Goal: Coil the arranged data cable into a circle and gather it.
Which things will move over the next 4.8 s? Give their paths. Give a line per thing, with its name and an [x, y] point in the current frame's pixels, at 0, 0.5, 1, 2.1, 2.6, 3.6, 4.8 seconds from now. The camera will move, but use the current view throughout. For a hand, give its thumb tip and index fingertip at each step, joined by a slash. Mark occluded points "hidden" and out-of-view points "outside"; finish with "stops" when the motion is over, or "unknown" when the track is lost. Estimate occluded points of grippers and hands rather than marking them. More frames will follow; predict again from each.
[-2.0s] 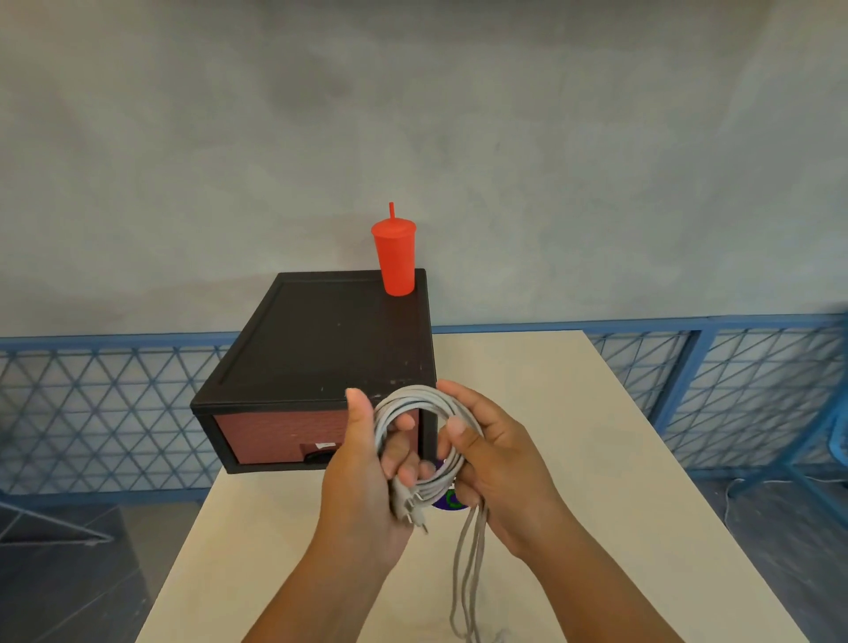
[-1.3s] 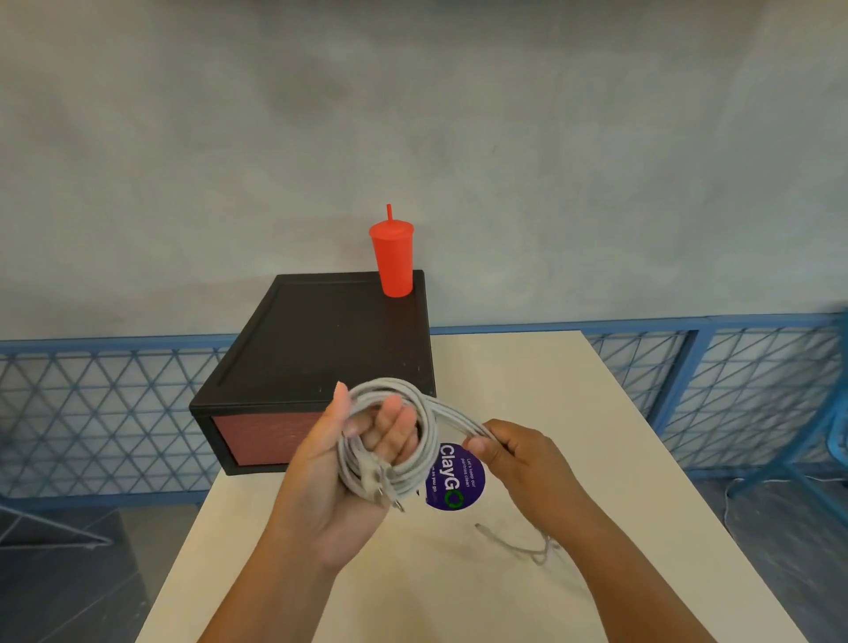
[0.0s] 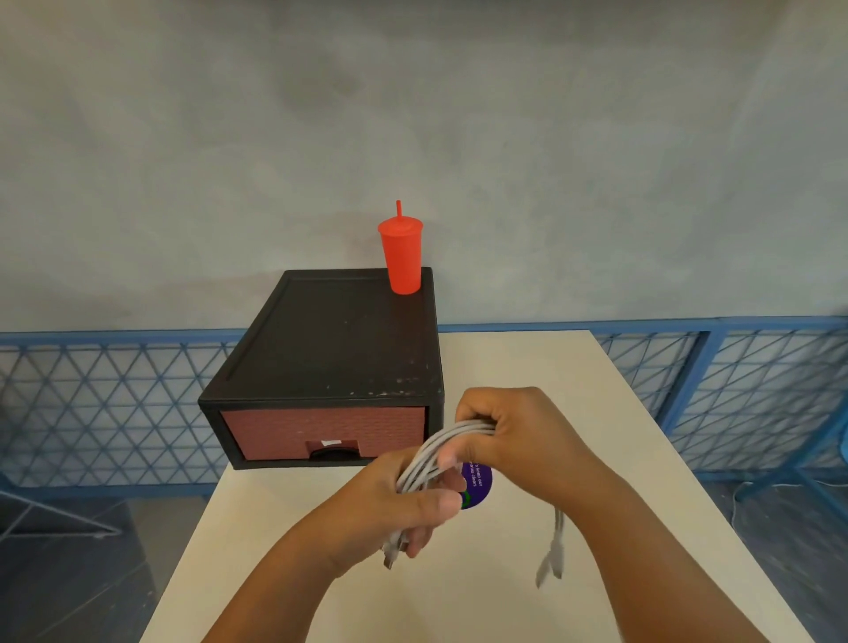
light gray data cable bundle: [424, 471] [427, 464] [427, 470] [432, 453] [452, 453] [438, 465] [425, 479]
left hand: [484, 482]/[466, 488] [413, 417]/[436, 457] [409, 406]/[425, 449] [396, 376]/[428, 428] [408, 368]/[449, 428] [401, 389]/[436, 443] [404, 402]/[430, 459]
right hand: [430, 443]/[449, 436] [436, 425]/[419, 432] [448, 417]/[434, 441] [502, 423]/[493, 438] [498, 419]/[471, 421] [488, 480]/[494, 480] [494, 463]/[497, 470]

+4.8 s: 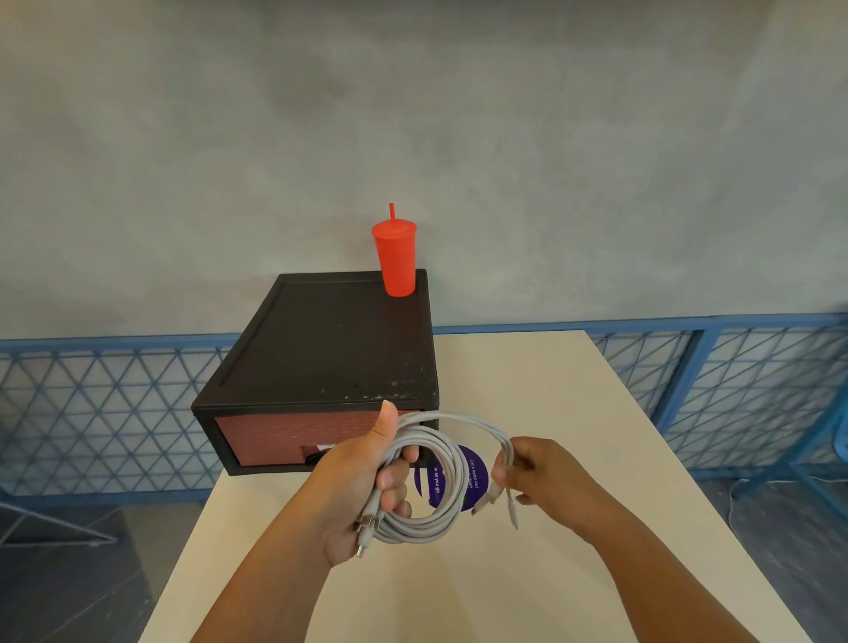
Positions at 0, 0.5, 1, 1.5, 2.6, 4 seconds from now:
light gray data cable bundle: [419, 483] [425, 488] [429, 482] [441, 477] [450, 468] [405, 397]
left hand: [396, 406]/[423, 463] [404, 414]/[427, 472] [387, 403]/[426, 458] [390, 399]/[434, 454] [422, 414]/[445, 472] [396, 350]/[407, 381]
right hand: [489, 466]/[492, 472] [494, 475]/[497, 480] [494, 434]/[490, 438] [451, 450]/[420, 459] [436, 499]/[426, 480] [459, 508]/[417, 484]

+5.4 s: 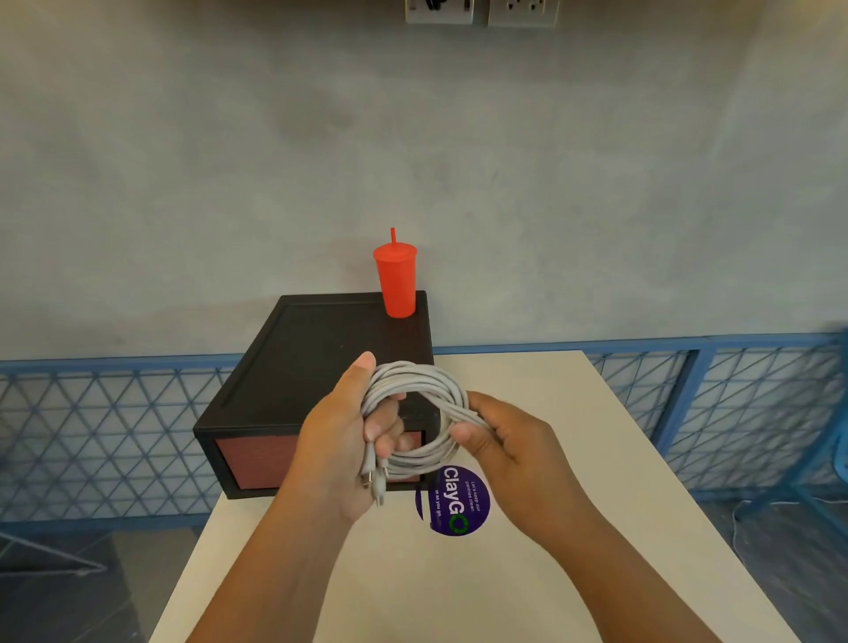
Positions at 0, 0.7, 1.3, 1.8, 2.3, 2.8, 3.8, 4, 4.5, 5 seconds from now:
light gray data cable bundle: [416, 419] [446, 467] [436, 460] [448, 467] [456, 463] [463, 465] [485, 479] [483, 482] [494, 471] [480, 460]
left hand: [370, 353]/[402, 398] [461, 404]/[450, 443] [437, 388]/[430, 431] [446, 393]/[451, 436] [478, 432]/[480, 434] [480, 429]/[484, 432] [489, 433]/[499, 443] [474, 431]/[468, 466] [485, 412]/[493, 431] [481, 418]/[473, 433]
right hand: [447, 419]/[430, 395] [453, 406]/[436, 415] [482, 420]/[467, 405] [487, 427]/[478, 424] [497, 434]/[485, 438] [479, 463]/[474, 465] [520, 483]/[462, 446] unknown

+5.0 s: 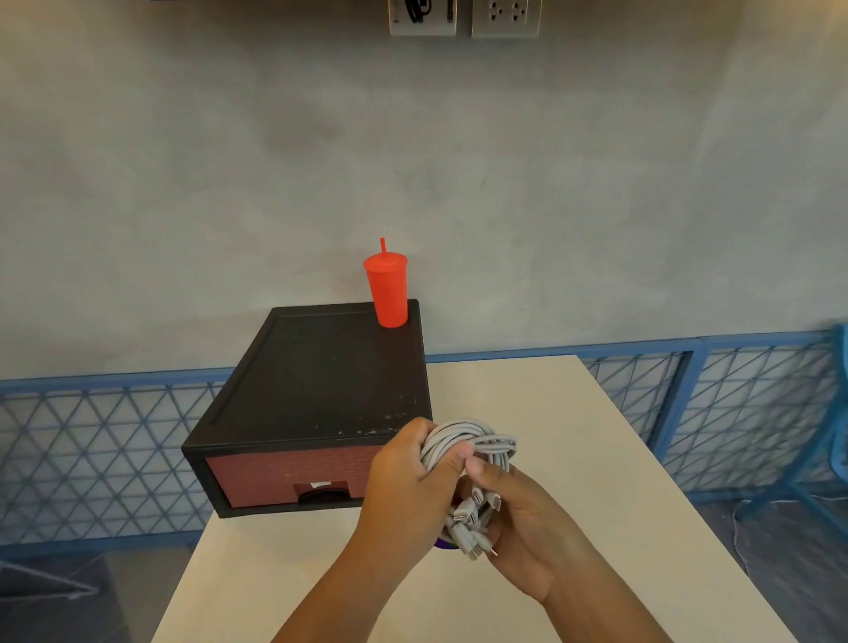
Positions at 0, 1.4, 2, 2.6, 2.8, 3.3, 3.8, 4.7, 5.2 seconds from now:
light gray data cable bundle: [469, 477] [426, 475] [432, 486] [435, 484] [443, 481] [452, 463] [445, 468] [506, 574] [526, 596]
left hand: [470, 433]/[463, 448] [415, 424]/[416, 433] [424, 438]/[429, 441] [420, 434]/[426, 450] [434, 440]/[438, 455] [461, 453]/[461, 432] [451, 464]/[445, 437] [476, 565]/[481, 563] [504, 595]/[502, 596]
right hand: [472, 483]/[433, 453] [442, 497]/[471, 529] [458, 497]/[431, 470] [436, 525]/[434, 468] [451, 520]/[455, 469] [464, 536]/[466, 457] [496, 541]/[478, 453] [535, 567]/[534, 551] [550, 587]/[544, 579]

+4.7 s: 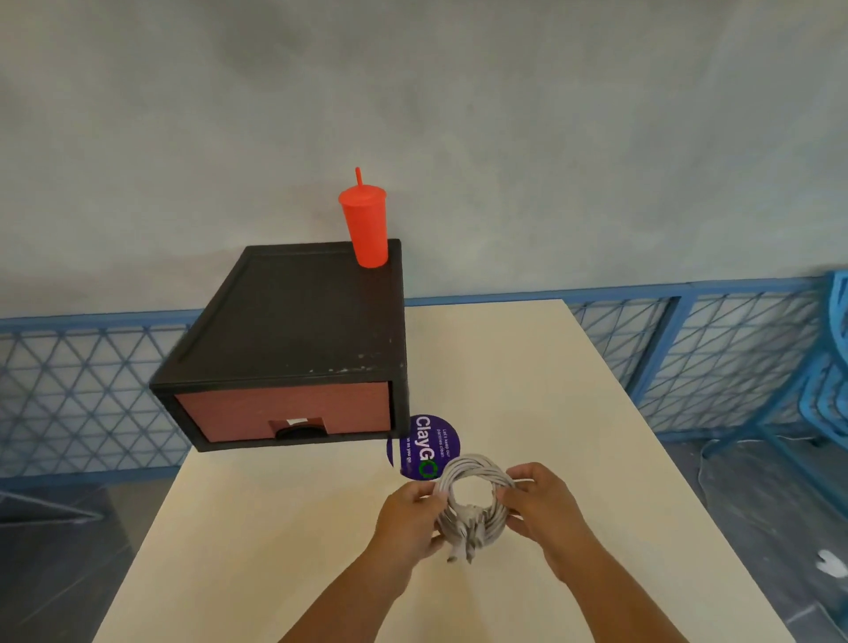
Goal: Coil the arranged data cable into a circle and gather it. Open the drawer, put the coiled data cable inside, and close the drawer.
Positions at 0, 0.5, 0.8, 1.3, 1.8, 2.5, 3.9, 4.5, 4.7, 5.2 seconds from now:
light gray data cable bundle: [472, 504] [493, 523] [507, 529] stops
reddish-brown plastic drawer: [289, 412] [289, 412] [289, 412] [289, 412] [289, 412] [289, 412] [250, 507] [251, 535] stops
left hand: [443, 496]/[449, 494] [472, 522]/[470, 523] [484, 524]/[477, 525] [404, 493]/[394, 482] [244, 406]/[247, 389] [214, 376]/[230, 359] [214, 378]/[220, 359] [211, 398]/[224, 362] [247, 420]/[253, 371] [477, 494]/[477, 458]
right hand: [500, 497]/[500, 483] [517, 515]/[511, 508] [526, 515]/[525, 512] [513, 472]/[511, 457] [363, 427]/[361, 427] [298, 399]/[304, 404] [246, 624]/[239, 602] outside outside [534, 537]/[531, 538]

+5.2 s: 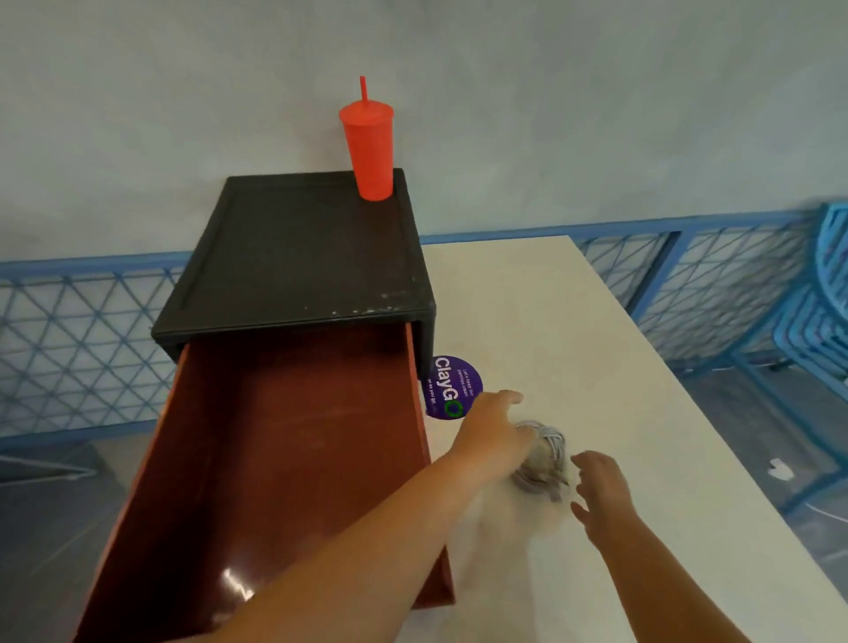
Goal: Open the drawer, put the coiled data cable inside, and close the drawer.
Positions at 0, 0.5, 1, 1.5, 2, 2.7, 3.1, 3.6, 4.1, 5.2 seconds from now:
light gray data cable bundle: [541, 460] [543, 461] [495, 368] [319, 385] [312, 368] [317, 367] [317, 367] [317, 367] [317, 367] hidden
reddish-brown plastic drawer: [285, 477] [285, 477] [285, 477] [285, 477] [285, 477] [285, 477] [285, 477] [285, 477] [310, 472] [323, 395]
left hand: [526, 426]/[519, 392] [520, 445]/[515, 451] [463, 355]/[473, 360] [293, 386]/[302, 374] [309, 388]/[306, 360] [295, 398]/[285, 361] [261, 440]/[255, 390] [235, 616]/[238, 513] outside/[224, 574] [276, 414]/[240, 336]
right hand: [572, 463]/[571, 464] [568, 449]/[561, 450] [527, 358]/[513, 345] [326, 388]/[321, 369] [319, 372]/[322, 362] [331, 363]/[348, 351] [351, 397]/[358, 362] [333, 547]/[378, 457] [340, 620]/[375, 477] [346, 401]/[364, 322]

